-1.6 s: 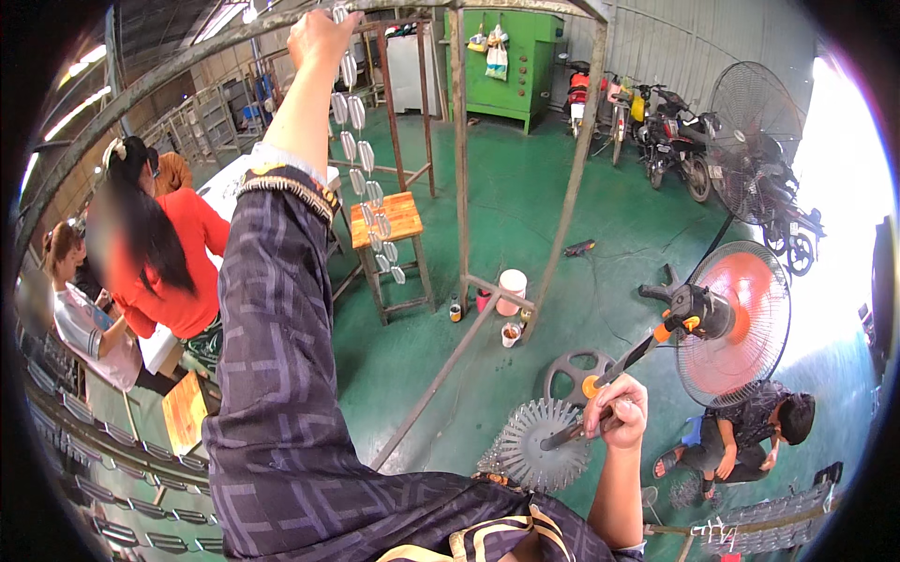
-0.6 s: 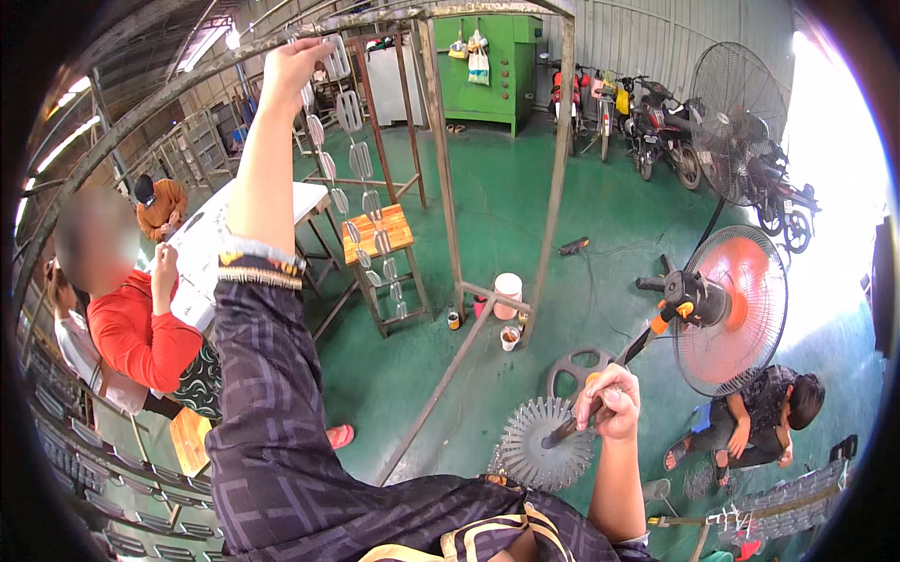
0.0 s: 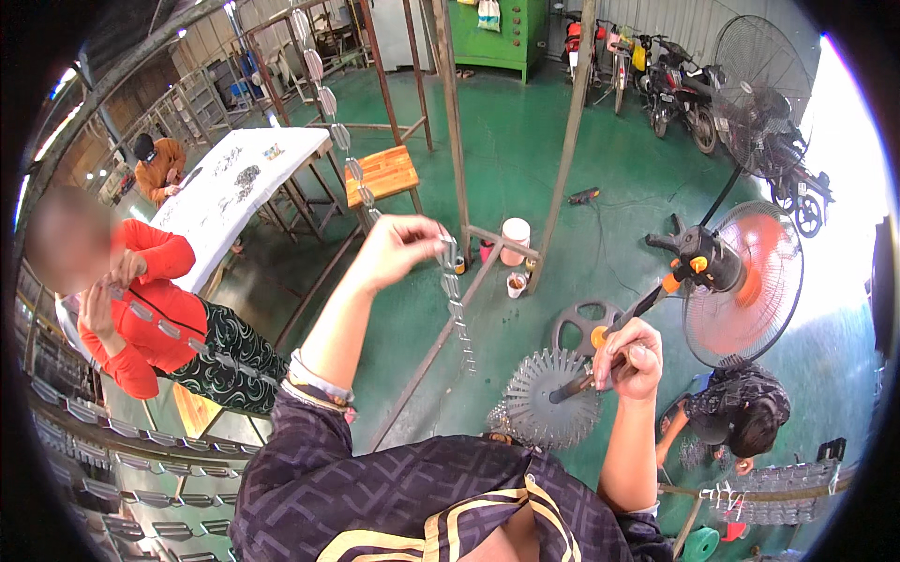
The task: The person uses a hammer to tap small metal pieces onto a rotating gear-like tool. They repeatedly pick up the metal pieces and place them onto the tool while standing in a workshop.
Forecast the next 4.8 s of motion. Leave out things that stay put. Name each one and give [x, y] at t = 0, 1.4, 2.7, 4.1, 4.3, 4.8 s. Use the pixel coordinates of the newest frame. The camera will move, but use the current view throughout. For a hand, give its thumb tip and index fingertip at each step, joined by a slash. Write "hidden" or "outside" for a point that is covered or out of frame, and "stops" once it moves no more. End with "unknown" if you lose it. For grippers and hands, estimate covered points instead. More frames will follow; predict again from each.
round spoked metal rack with hooked handle: [554, 398] [556, 390] [558, 388] [549, 384] [544, 385] [534, 396]
chain of metal buckles: [456, 302] [503, 400] hidden hidden hidden hidden
chain of metal buckles: [342, 140] [342, 140] [331, 99] [478, 357] [478, 381] [491, 402]
left hand: [444, 247]/[445, 241] [497, 403]/[499, 399] outside [472, 333]/[473, 326] [478, 366]/[482, 358] [487, 402]/[490, 396]
right hand: [635, 351]/[617, 350] [643, 357]/[622, 358] [630, 360]/[612, 356] [643, 334]/[620, 339] [641, 338]/[617, 345] [633, 358]/[607, 364]

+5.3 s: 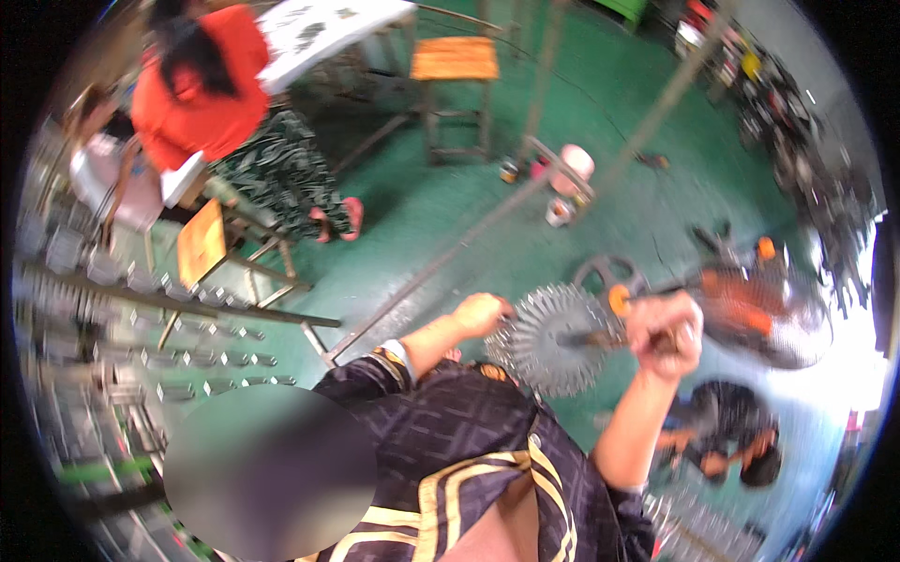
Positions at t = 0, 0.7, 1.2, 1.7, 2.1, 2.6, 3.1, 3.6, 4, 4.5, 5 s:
round spoked metal rack with hooked handle: [560, 339] [558, 375] [567, 386] [570, 378] [568, 376] [564, 366] [559, 360] [560, 360] [561, 359] [561, 363] hidden
chain of metal buckles: hidden hidden [129, 432] [144, 428] [171, 445] [317, 407] [456, 346] [497, 341] [506, 342] [509, 343] hidden
chain of metal buckles: hidden hidden hidden hidden hidden hidden [179, 395] [179, 395] [179, 395] [179, 395] [147, 371]
left hand: [502, 327]/[510, 318] [141, 401]/[119, 428] unknown
right hand: [682, 333]/[655, 326] [688, 302]/[664, 303] [681, 302]/[653, 302] [674, 295]/[650, 294] [677, 293]/[652, 295] [680, 302]/[653, 301] [686, 299]/[657, 304] [694, 314]/[666, 319] [697, 317]/[667, 322] [694, 320]/[665, 325] [688, 307]/[662, 310]

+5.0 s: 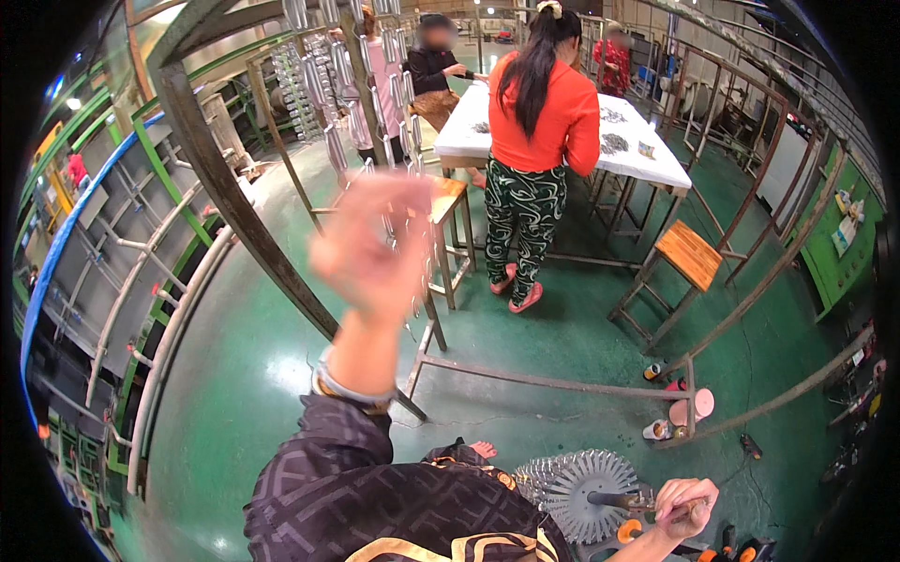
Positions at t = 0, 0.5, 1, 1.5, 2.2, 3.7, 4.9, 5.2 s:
round spoked metal rack with hooked handle: hidden hidden hidden hidden hidden [602, 503] [569, 523] [555, 540]
chain of metal buckles: [362, 221] [347, 194] [338, 222] [404, 295] [547, 431] hidden hidden hidden
left hand: [419, 196]/[423, 181] outside/[276, 4] [263, 26]/[258, 31] [377, 203]/[380, 190] [546, 426]/[552, 420] [576, 482]/[605, 462] unknown
right hand: [698, 508]/[680, 503] [700, 505]/[681, 500] [703, 504]/[684, 499] [704, 505]/[692, 492] [705, 502]/[688, 494] [672, 467]/[659, 468] [620, 472]/[629, 483] [604, 504]/[612, 514]

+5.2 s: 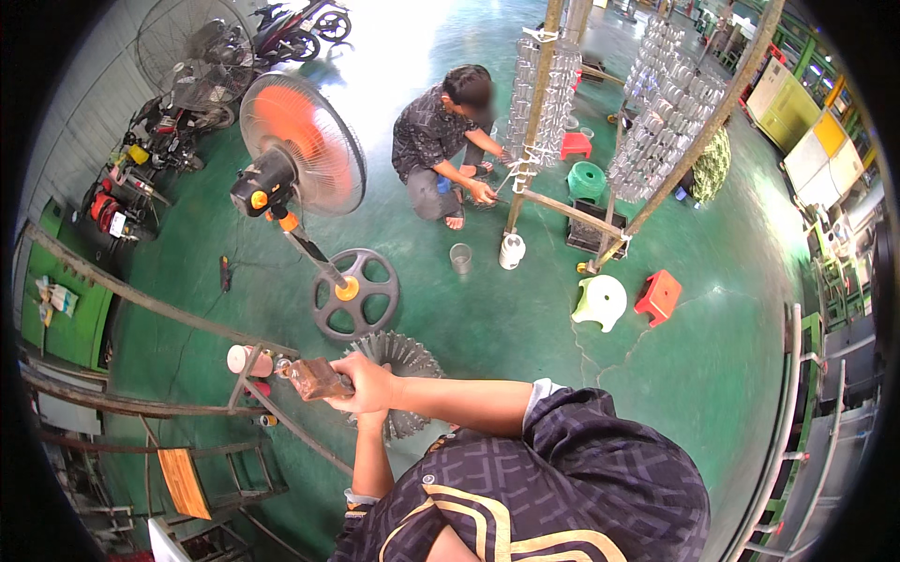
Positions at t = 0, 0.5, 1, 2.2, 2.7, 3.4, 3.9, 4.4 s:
round spoked metal rack with hooked handle: [388, 382] [515, 369] [669, 372] [774, 406] [797, 393] [818, 319] [810, 256] [792, 196]
right hand: [329, 401]/[325, 384] [447, 377]/[443, 346] [643, 347]/[644, 316] [811, 368]/[810, 372] [826, 373]/[826, 380] [840, 303]/[842, 308] [824, 229]/[826, 233] [798, 170]/[800, 171]

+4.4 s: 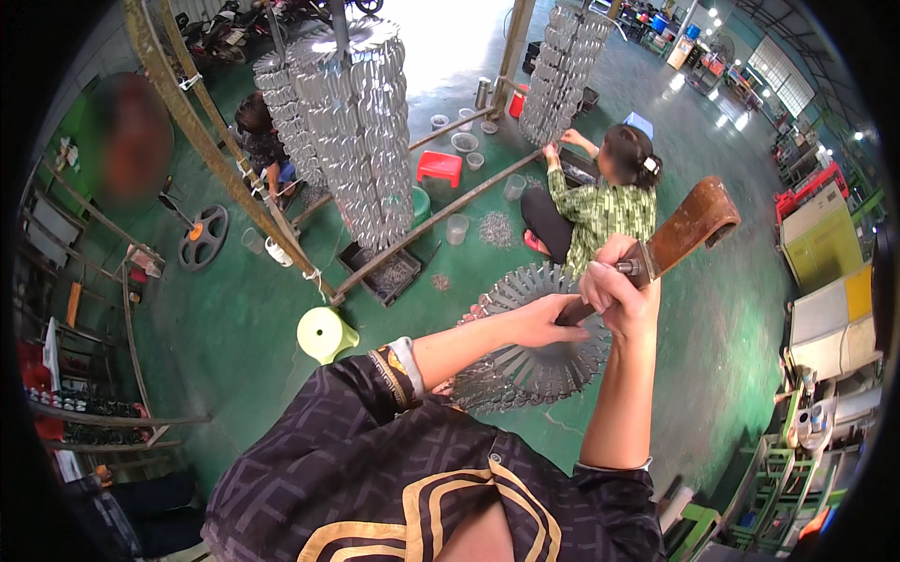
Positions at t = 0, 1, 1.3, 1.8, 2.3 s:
round spoked metal rack with hooked handle: [546, 334] [531, 84] [512, 50] [488, 10] [464, 8]
left hand: [589, 339]/[580, 326] [533, 70]/[522, 74] [511, 35]/[502, 41] outside outside
right hand: [592, 265]/[611, 276] [515, 2]/[516, 2] outside outside outside

